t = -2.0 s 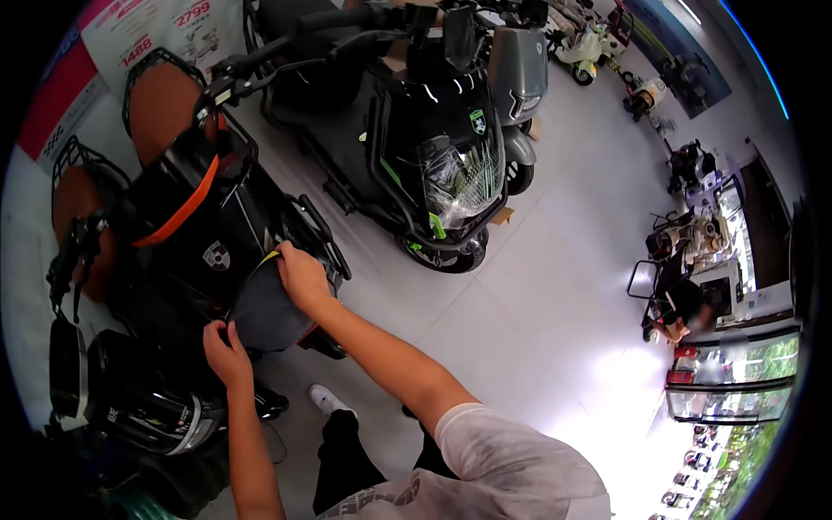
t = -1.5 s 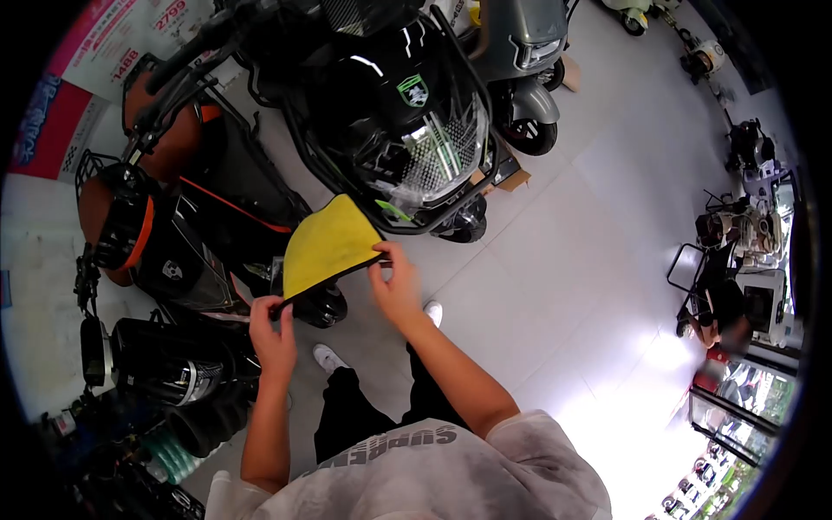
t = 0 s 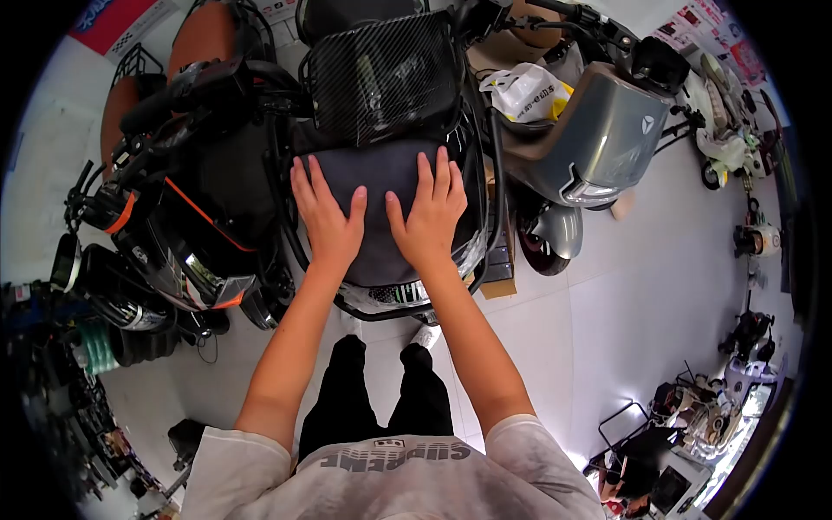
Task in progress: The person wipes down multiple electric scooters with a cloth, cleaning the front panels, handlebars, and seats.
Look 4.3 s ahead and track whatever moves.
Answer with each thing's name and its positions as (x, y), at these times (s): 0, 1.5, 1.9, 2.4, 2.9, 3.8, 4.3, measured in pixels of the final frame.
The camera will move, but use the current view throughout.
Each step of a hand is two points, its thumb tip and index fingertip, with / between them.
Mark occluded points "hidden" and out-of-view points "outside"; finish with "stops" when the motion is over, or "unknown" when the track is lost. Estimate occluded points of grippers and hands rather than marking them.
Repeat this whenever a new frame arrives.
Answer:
gray and yellow cleaning cloth: (374, 208) (385, 201) (406, 191) (422, 190) (430, 244) (383, 276) (353, 235)
left hand: (363, 192)/(314, 158) (369, 199)/(325, 161) (400, 199)/(357, 153) (422, 218)/(381, 169) (417, 275)/(396, 230) (352, 286)/(326, 253) (307, 256)/(301, 256)
right hand: (394, 199)/(430, 157) (416, 182)/(453, 141) (439, 124)/(467, 100) (459, 123)/(472, 100) (465, 213)/(489, 191) (376, 272)/(399, 242) (321, 219)/(312, 187)

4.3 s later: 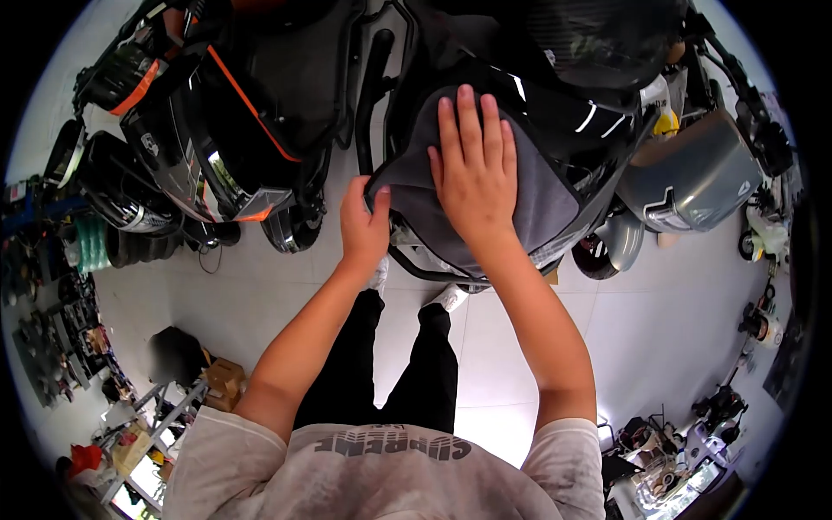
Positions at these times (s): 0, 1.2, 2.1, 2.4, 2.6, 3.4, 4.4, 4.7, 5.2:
gray and yellow cleaning cloth: (468, 182) (429, 97) (384, 141) (385, 157) (384, 174) (390, 227) (406, 254) (404, 254) (429, 275)
left hand: (388, 189)/(377, 185) (418, 39)/(386, 33) (380, 99)/(363, 83) (376, 114)/(360, 111) (374, 136)/(362, 136) (381, 215)/(374, 195) (394, 239)/(386, 245) (392, 240)/(389, 242) (415, 257)/(419, 257)
right hand: (438, 149)/(447, 101) (539, 136)/(570, 108) (563, 125)/(606, 98) (562, 126)/(606, 99) (563, 126)/(607, 99) (563, 124)/(604, 98) (569, 126)/(610, 100) (588, 222)/(608, 212) (449, 285)/(446, 289)

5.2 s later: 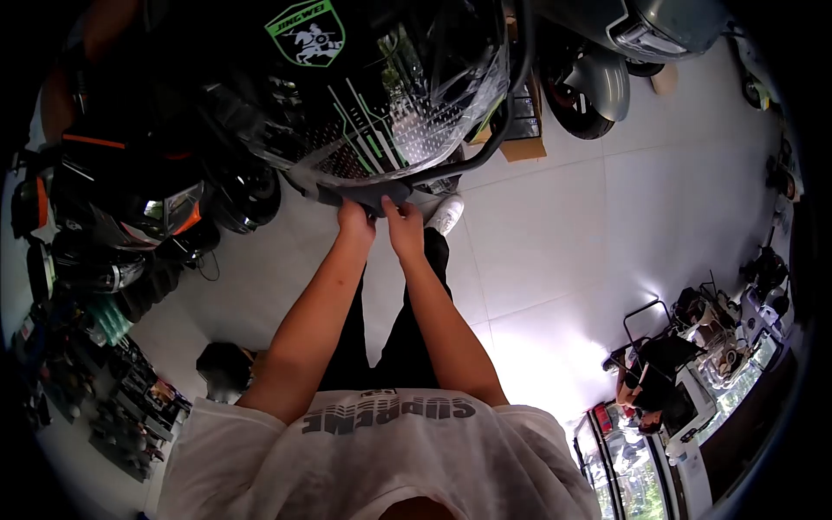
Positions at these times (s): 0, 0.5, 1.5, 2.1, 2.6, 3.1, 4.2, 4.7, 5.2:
gray and yellow cleaning cloth: (367, 196) (356, 194) (385, 186) (470, 149) (493, 123) (525, 40) outside outside outside
left hand: (343, 184)/(354, 181) (355, 183)/(372, 183) (354, 182)/(378, 191) (248, 26)/outside outside (310, 6)/outside (313, 12)/outside (315, 14)/outside (314, 14)/outside
right hand: (386, 199)/(393, 204) (382, 192)/(390, 197) (419, 167)/(417, 176) (501, 125)/(500, 134) (512, 87)/(522, 86) outside unknown

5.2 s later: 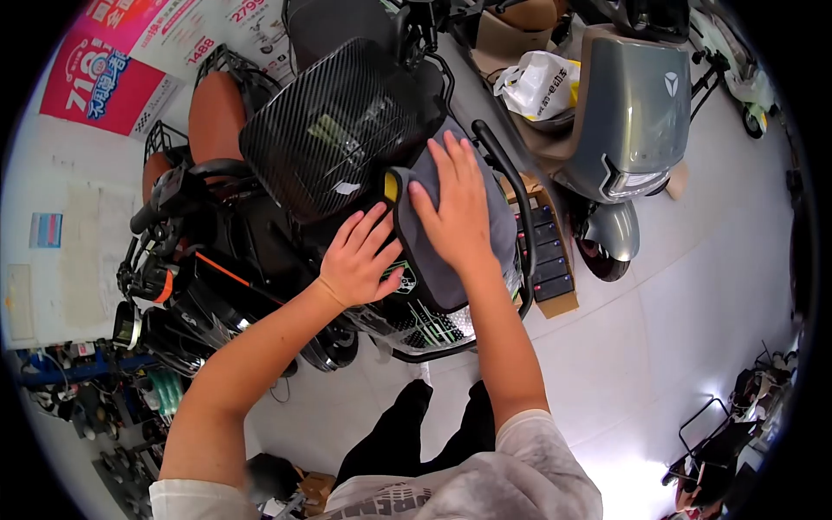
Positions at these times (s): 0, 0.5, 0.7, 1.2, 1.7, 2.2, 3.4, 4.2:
gray and yellow cleaning cloth: (455, 218) (458, 218) (474, 258) (488, 273) (429, 165) (355, 133) (334, 126) (143, 228)
left hand: (399, 268)/(400, 237) (396, 269)/(402, 237) (398, 269)/(406, 235) (395, 266)/(407, 231) (396, 272)/(394, 242) (396, 277)/(401, 245) (397, 268)/(401, 239) (408, 241)/(407, 213)
right hand: (421, 184)/(437, 144) (415, 213)/(429, 169) (435, 256)/(469, 209) (467, 268)/(492, 224) (426, 139)/(428, 114) (269, 190)/(245, 138) (311, 124)/(309, 65) (115, 209)/(138, 205)

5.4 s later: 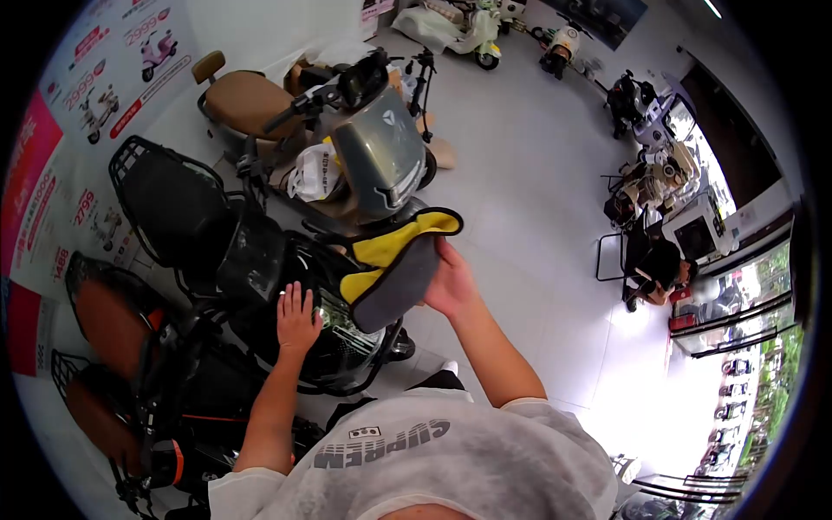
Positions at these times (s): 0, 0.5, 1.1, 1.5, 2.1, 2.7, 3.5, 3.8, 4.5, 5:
gray and yellow cleaning cloth: (397, 269) (542, 247) (541, 251) (524, 188) (507, 143) (480, 126) (409, 119) (394, 122) (380, 129) (371, 134)
left hand: (316, 312)/(308, 290) (375, 305)/(366, 291) (550, 235)/(544, 230) (531, 179)/(524, 176) (517, 132)/(512, 134) (477, 126)/(472, 130) (374, 119)/(370, 126) (375, 122)/(350, 133) (363, 124)/(339, 141) (365, 122)/(323, 131)
right hand: (440, 237)/(411, 233) (557, 237)/(540, 233) (547, 240)/(532, 243) (526, 194)/(517, 193) (499, 147)/(487, 142) (484, 125)/(487, 117) (408, 102)/(403, 98) (395, 106)/(385, 100) (364, 66)/(351, 60) (361, 74)/(351, 70)

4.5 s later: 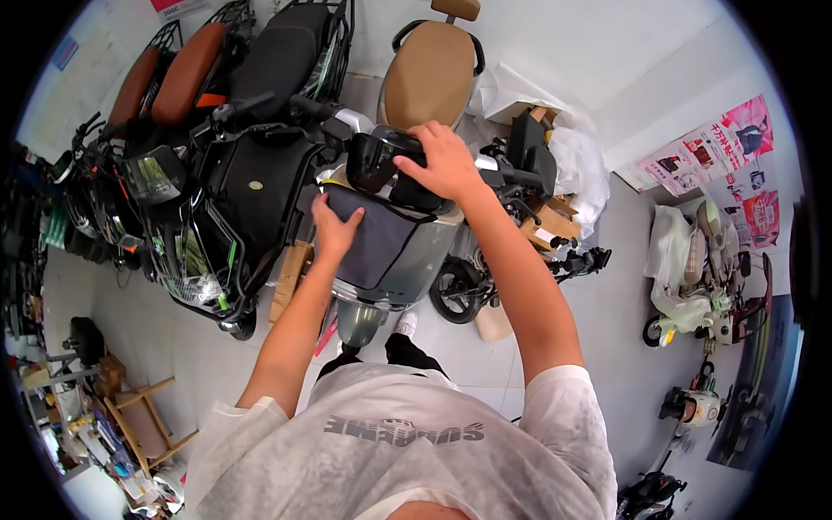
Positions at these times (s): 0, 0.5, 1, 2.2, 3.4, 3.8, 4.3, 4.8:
gray and yellow cleaning cloth: (372, 237) (350, 228) (349, 228) (374, 250) (422, 248) (426, 249) (407, 263) (375, 266)
left hand: (364, 211)/(321, 191) (361, 212)/(332, 165) (359, 218)/(346, 167) (414, 226)/(344, 206) (410, 232)/(360, 217) (424, 247)/(383, 226) (413, 263)/(382, 230) (385, 249)/(343, 219)
right hand: (401, 160)/(414, 134) (391, 164)/(411, 146) (390, 163)/(413, 147) (411, 204)/(416, 189) (443, 264)/(463, 227) (444, 234)/(464, 214) (434, 246)/(454, 240) (399, 278)/(426, 262)

